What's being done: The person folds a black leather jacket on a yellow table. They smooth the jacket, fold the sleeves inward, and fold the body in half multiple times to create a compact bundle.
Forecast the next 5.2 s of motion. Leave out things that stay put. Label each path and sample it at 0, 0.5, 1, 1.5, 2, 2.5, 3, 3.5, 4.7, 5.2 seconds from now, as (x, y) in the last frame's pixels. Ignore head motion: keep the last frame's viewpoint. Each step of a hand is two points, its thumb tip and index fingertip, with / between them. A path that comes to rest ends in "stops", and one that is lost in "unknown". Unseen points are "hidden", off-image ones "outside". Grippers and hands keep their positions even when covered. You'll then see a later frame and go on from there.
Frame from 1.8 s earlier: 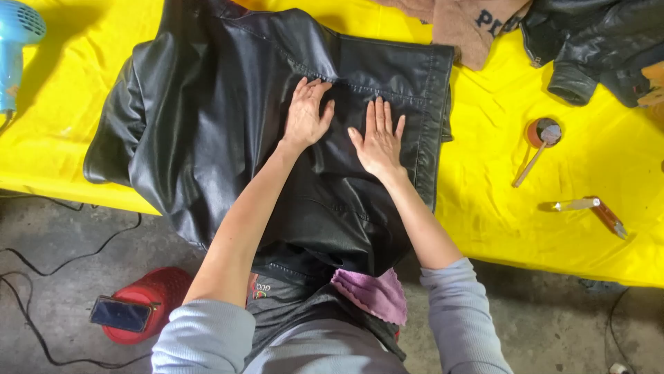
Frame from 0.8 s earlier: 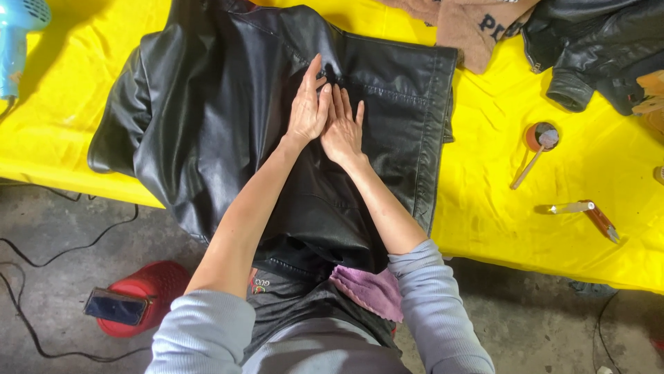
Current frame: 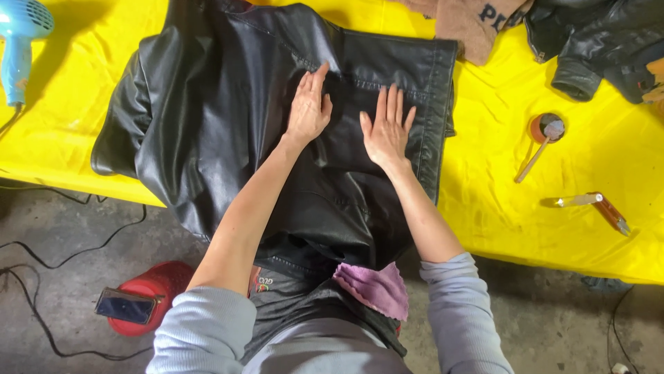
black leather jacket: (277, 135) (279, 136) (277, 135) (276, 135) (275, 135) (282, 133) (283, 143) (282, 145) (330, 150) (310, 157)
left hand: (323, 95)/(327, 64) (327, 100)/(330, 68) (323, 97)/(328, 67) (318, 80)/(319, 62) (324, 83)/(326, 71) (327, 88)/(327, 71) (309, 134)/(299, 98) (300, 119)/(293, 106) (229, 28)/(241, 23) (264, 66)/(267, 72)
right hand: (363, 113)/(384, 87) (395, 117)/(420, 99) (363, 115)/(385, 90) (324, 112)/(338, 81) (381, 108)/(406, 84) (430, 106)/(443, 93) (430, 135)/(452, 122) (454, 129)/(458, 127) (662, 69)/outside (526, 110)/(533, 88)

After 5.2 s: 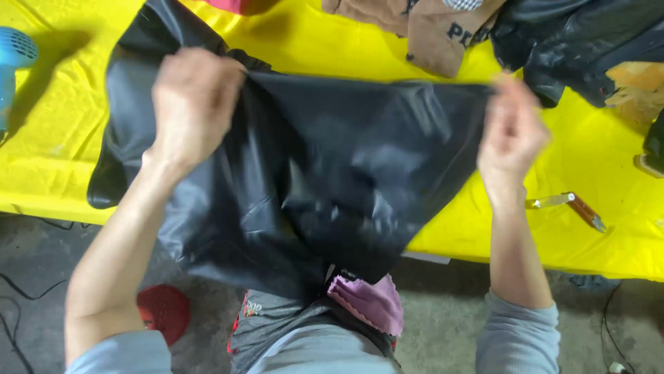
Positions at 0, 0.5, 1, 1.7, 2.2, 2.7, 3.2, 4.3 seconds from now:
black leather jacket: (285, 161) (274, 156) (270, 159) (266, 157) (264, 157) (269, 150) (273, 144) (270, 149)
left hand: (236, 76)/(239, 81) (243, 97)/(244, 98) (237, 94)/(238, 95) (245, 131)/(244, 140) (255, 103)/(247, 64) (259, 46)/(252, 46) unknown
right hand: (485, 108)/(489, 88) (481, 119)/(474, 101) (481, 124)/(479, 105) (426, 175)/(415, 178) (400, 152)/(416, 160) (457, 114)/(473, 104) (448, 90)/(460, 76) (415, 174)/(405, 166)

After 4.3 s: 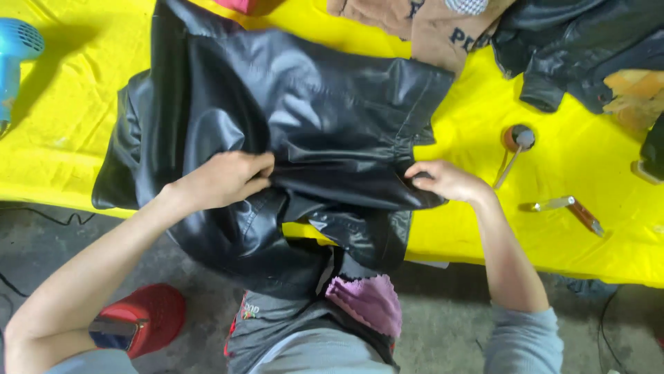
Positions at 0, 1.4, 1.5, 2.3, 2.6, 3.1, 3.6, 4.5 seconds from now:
left hand: (263, 176)/(271, 166) (242, 71)/(238, 77) (219, 66)/(217, 70) (238, 148)/(237, 152) (204, 93)/(211, 84) (177, 22)/outside (172, 30)/outside (192, 262)/(194, 263)
right hand: (418, 178)/(408, 170) (469, 120)/(483, 91) (507, 111)/(504, 95) (439, 188)/(424, 187) (444, 156)/(436, 151) (398, 107)/(401, 83) (420, 81)/(424, 68) (416, 205)/(404, 189)

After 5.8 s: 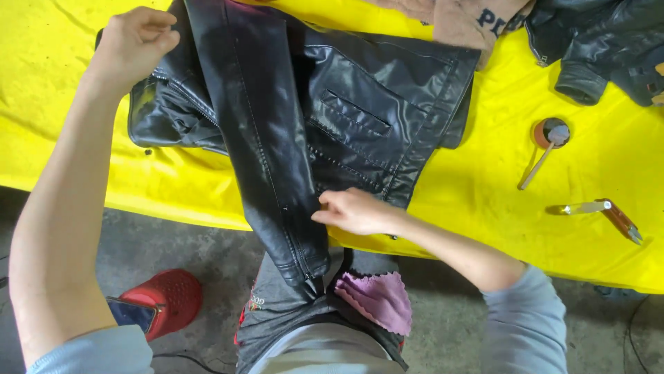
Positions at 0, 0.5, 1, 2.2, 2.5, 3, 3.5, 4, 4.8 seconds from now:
black leather jacket: (299, 119) (293, 118) (293, 99) (301, 106) (298, 101) (300, 62) (303, 72) (304, 89) (299, 76)
left hand: (176, 37)/(176, 22) (164, 42)/(165, 20) (174, 52)/(175, 35) (237, 18)/outside (232, 23)/outside outside outside outside (221, 74)/(215, 57)
right hand: (317, 219)/(324, 214) (358, 118)/(366, 109) (499, 1)/(480, 2) (456, 62)/(467, 67) (458, 52)/(460, 57) (582, 48)/(590, 58) outside (498, 21)/(502, 24) (418, 120)/(440, 90)

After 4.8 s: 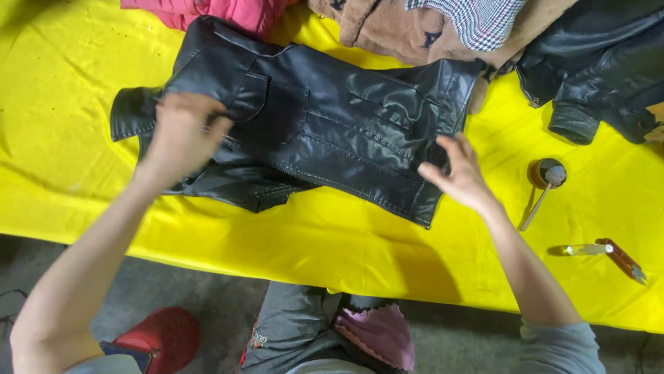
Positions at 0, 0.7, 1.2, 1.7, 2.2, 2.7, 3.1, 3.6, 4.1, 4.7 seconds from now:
black leather jacket: (301, 125) (301, 116) (296, 119) (300, 114) (298, 145) (297, 152) (294, 152) (291, 177) (297, 178) (293, 174)
left hand: (225, 125)/(220, 110) (319, 184)/(317, 183) (320, 183)/(320, 184) (305, 144)/(312, 141) (245, 229)/(250, 180) unknown
right hand: (418, 168)/(438, 138) (444, 74)/(454, 54) (408, 170)/(405, 147) (401, 163)/(400, 138) (481, 202)/(478, 194) (442, 263)/(438, 249) (450, 263)/(448, 248) (423, 262)/(412, 251) (457, 107)/(459, 97) (435, 96)/(440, 96)

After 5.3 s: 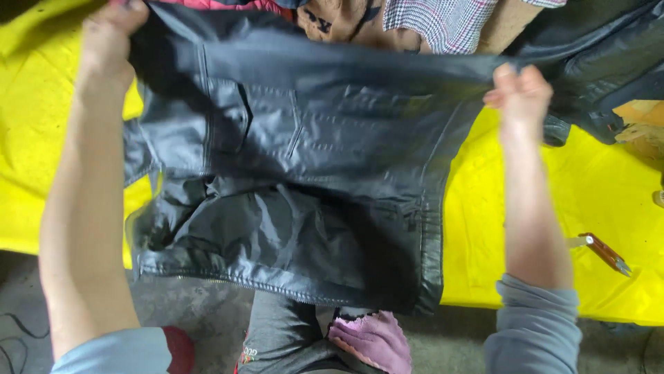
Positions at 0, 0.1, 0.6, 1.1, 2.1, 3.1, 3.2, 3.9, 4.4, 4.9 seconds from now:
black leather jacket: (296, 166) (291, 166) (296, 212) (302, 209) (300, 178) stops
left hand: (149, 9)/(141, 5) outside (218, 161)/(204, 171) (268, 98)/(251, 85) unknown
right hand: (500, 66)/(506, 79) (540, 53)/(555, 84) (521, 117)/(537, 137) (521, 155)/(516, 150) (463, 79)/(471, 70) (418, 86)/(457, 62) (422, 83)/(458, 55) (435, 185)/(446, 192) (447, 183)/(451, 174) (456, 200)/(442, 193)

